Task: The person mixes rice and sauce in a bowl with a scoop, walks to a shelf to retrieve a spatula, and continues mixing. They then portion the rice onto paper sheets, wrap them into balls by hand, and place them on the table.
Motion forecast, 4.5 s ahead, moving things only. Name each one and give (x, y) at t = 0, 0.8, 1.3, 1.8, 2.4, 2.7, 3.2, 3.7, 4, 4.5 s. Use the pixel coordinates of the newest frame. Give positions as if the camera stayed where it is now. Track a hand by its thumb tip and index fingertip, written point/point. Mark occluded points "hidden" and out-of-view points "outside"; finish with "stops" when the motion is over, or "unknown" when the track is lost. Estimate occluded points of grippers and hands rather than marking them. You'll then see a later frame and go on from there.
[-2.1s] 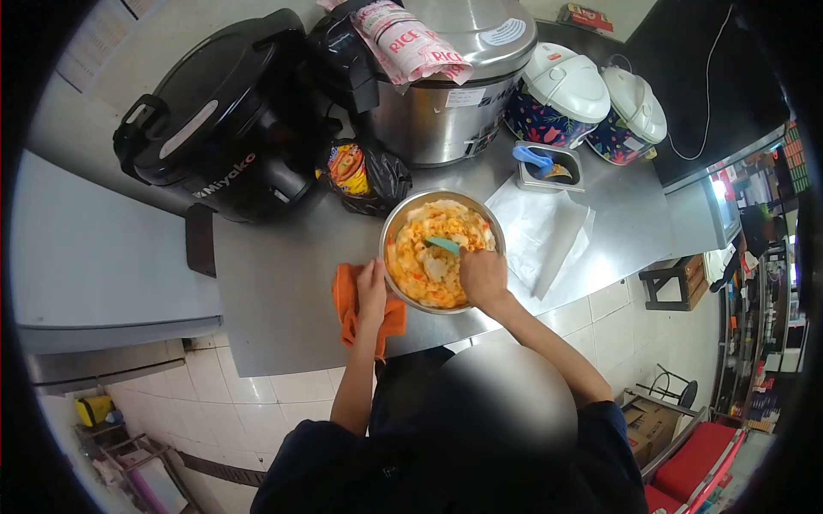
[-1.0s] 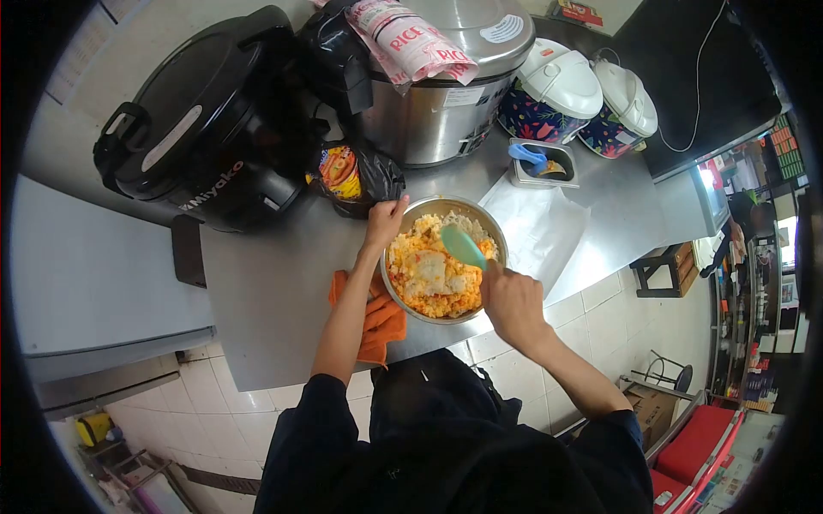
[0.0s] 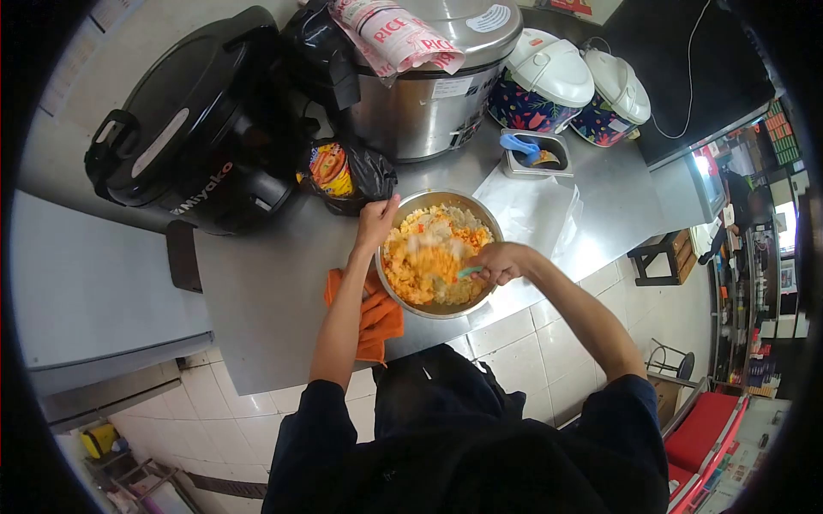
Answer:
green plastic rice scoop: (468, 272) (447, 280) (454, 250) (490, 249) (473, 260) (475, 242) (472, 296) (488, 273) (481, 270) (469, 269)
left hand: (399, 195)/(391, 214) (399, 198)/(386, 218) (394, 204)/(385, 226) (399, 205)/(388, 228) stops
right hand: (466, 263)/(476, 277) (463, 298)/(464, 298) (460, 273)/(461, 275) (487, 280)/(488, 281) (488, 291)/(489, 277) (511, 277)/(505, 247) (478, 291)/(486, 298) (510, 260)/(520, 283) (506, 270)/(518, 284) (481, 301)/(483, 301)

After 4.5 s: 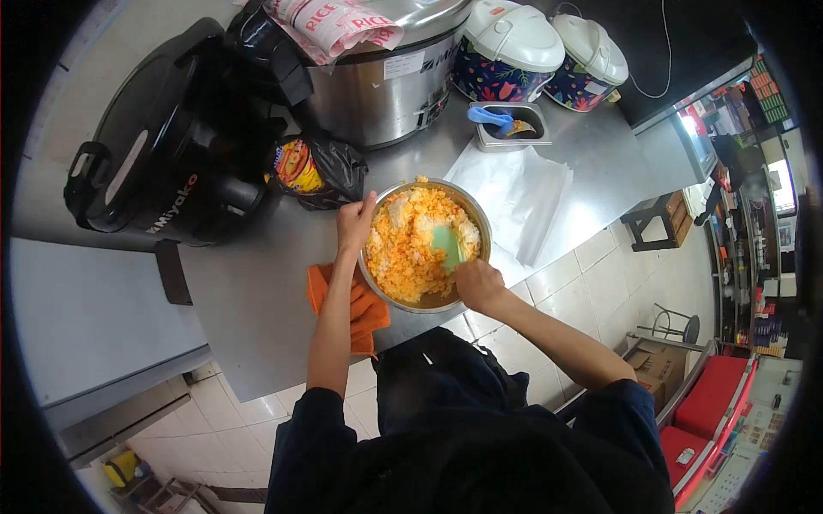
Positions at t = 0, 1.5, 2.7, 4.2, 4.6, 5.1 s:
green plastic rice scoop: (447, 251) (454, 260) (413, 214) (453, 241) (450, 229) (444, 230)
right hand: (464, 283)/(466, 282) (476, 279)/(473, 286) (440, 240)/(440, 237) (486, 272)/(496, 267) (479, 239)/(484, 241) (469, 258)/(472, 261)

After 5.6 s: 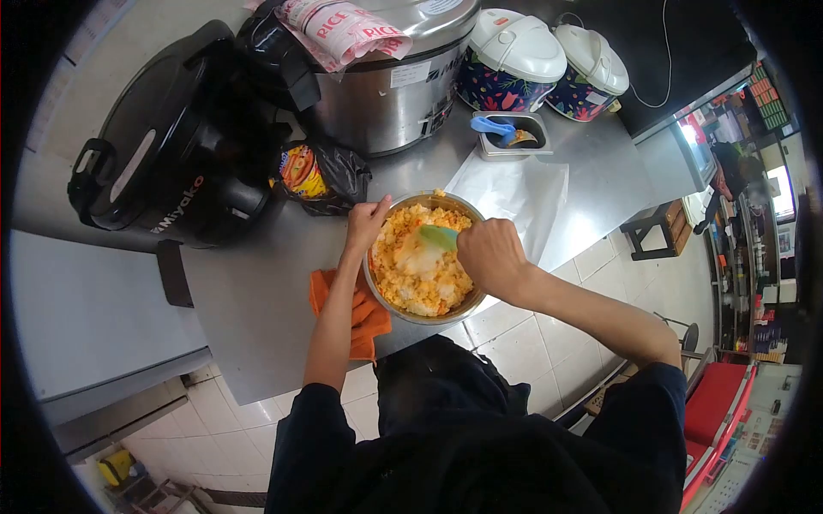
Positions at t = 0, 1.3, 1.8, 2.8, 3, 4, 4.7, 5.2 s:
green plastic rice scoop: (441, 238) (458, 233) (421, 254) (486, 263) (477, 265) (437, 273) (423, 250) (437, 197)
left hand: (390, 197)/(381, 217) (372, 211)/(366, 237) (361, 228)/(375, 244) (364, 227)/(377, 245) (365, 230)/(377, 249) (365, 232)/(377, 249) (374, 207)/(371, 228) (377, 206)/(371, 228)
right hand: (475, 252)/(477, 257) (491, 268)/(494, 263) (451, 277)/(453, 279) (510, 268)/(511, 266) (460, 284)/(464, 285) (455, 293)/(457, 294) (455, 267)/(448, 255) (464, 220)/(466, 220)

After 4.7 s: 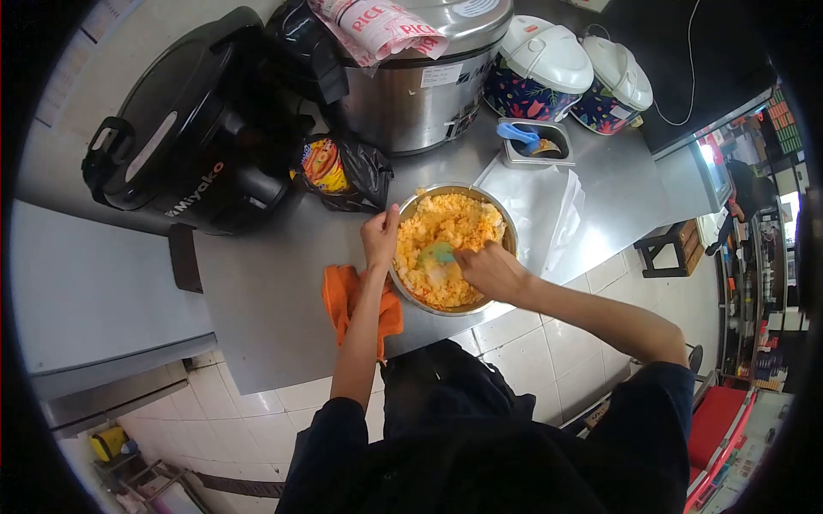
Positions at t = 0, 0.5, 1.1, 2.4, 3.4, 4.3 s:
green plastic rice scoop: (442, 253) (460, 201) (459, 257) (492, 241) hidden (488, 234)
right hand: (473, 272)/(467, 260) (486, 226)/(488, 226) (502, 269)/(491, 254) (520, 230)/(533, 232) (482, 283)/(483, 281) (511, 253)/(514, 258)

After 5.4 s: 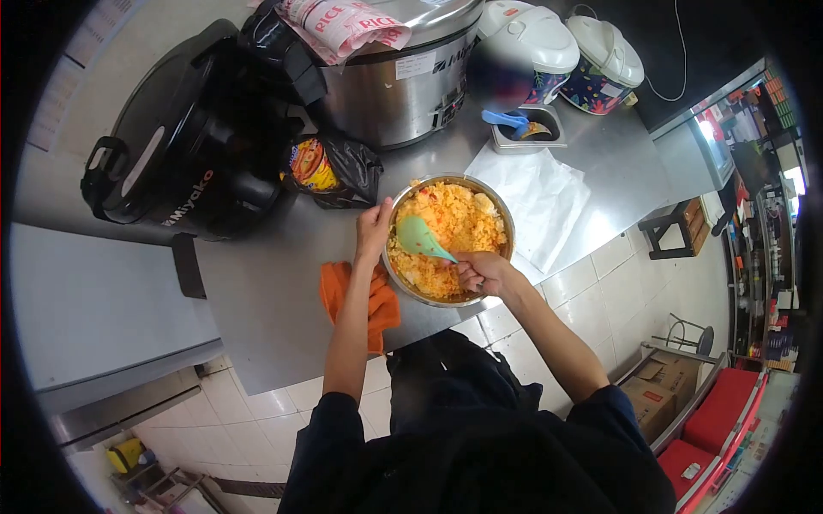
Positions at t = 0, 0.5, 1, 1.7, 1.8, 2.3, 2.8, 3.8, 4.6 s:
green plastic rice scoop: (424, 242) (467, 248) (462, 270) (454, 267) (464, 268) (437, 228) (458, 203) (456, 254) hidden
left hand: (388, 200)/(397, 211) (390, 198)/(394, 218) (389, 197)/(384, 218) (395, 197)/(387, 221) (395, 196)/(387, 219) (399, 194)/(391, 216) (401, 193)/(390, 217) (405, 191)/(406, 211) (401, 282)/(409, 285)
right hand: (451, 255)/(443, 267) (493, 267)/(495, 273) (487, 276)/(490, 279) (492, 279)/(485, 267) (505, 278)/(499, 265) (460, 239)/(465, 242) (481, 223)/(477, 215) (503, 288)/(487, 258) (497, 270)/(501, 270)

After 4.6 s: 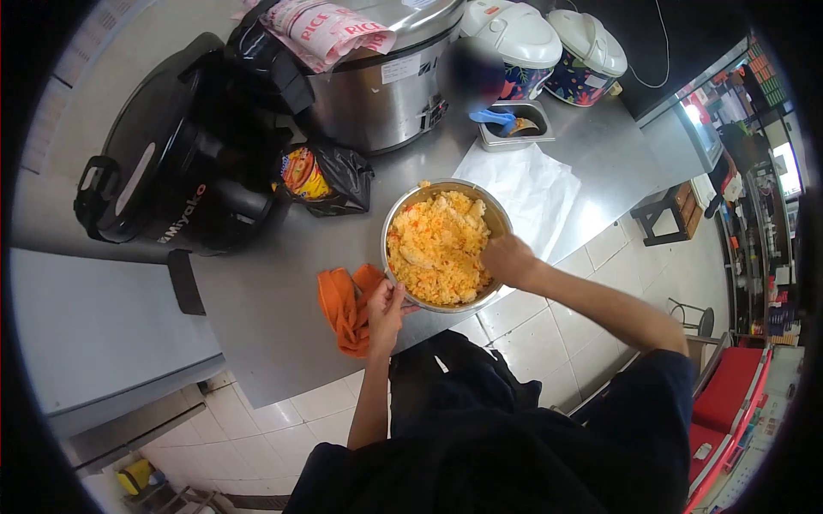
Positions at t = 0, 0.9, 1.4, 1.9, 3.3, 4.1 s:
green plastic rice scoop: hidden (477, 243) (468, 265) (482, 254) (470, 228) (437, 216)
left hand: (400, 285)/(407, 287) (396, 281)/(403, 288) (394, 281)/(402, 285) (395, 279)/(402, 285) (390, 271)/(398, 277) (384, 251)/(392, 260)
right hand: (494, 267)/(497, 266) (503, 235)/(514, 253) (499, 271)/(500, 270) (509, 259)/(514, 262) (495, 229)/(506, 250) (463, 246)/(462, 246)

